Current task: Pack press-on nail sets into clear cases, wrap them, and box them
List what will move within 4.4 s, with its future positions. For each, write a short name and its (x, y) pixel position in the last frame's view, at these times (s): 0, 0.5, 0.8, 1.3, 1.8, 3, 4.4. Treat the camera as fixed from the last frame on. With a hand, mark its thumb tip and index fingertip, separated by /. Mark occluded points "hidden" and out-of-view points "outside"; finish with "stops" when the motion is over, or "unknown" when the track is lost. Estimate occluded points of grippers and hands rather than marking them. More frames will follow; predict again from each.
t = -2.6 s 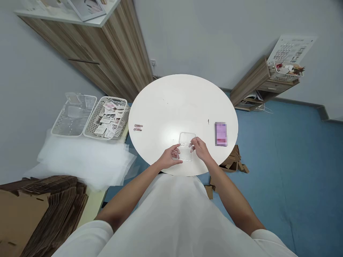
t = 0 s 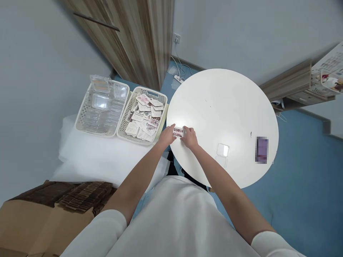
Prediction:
clear hinged plastic case: (222, 156) (222, 156) (222, 156) (222, 156) (222, 156) (228, 161) (234, 166)
card of press-on nails: (178, 132) (178, 133) (184, 140) (217, 157) (220, 161) (231, 168) (238, 169)
left hand: (175, 137)/(174, 125) (175, 138)/(176, 127) (181, 145)/(181, 132) (210, 163)/(214, 151) (214, 167)/(217, 155) (227, 169)/(222, 162) (230, 170)/(225, 164)
right hand: (183, 138)/(184, 127) (183, 138)/(182, 129) (188, 146)/(188, 133) (219, 164)/(221, 151) (222, 168)/(223, 156) (239, 167)/(235, 162) (244, 176)/(241, 167)

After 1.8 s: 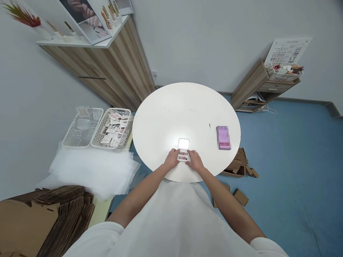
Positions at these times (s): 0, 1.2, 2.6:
clear hinged plastic case: (183, 149) (185, 152) (188, 155)
right hand: (187, 162)/(187, 151) (193, 154)/(192, 152) (193, 160)/(195, 154)

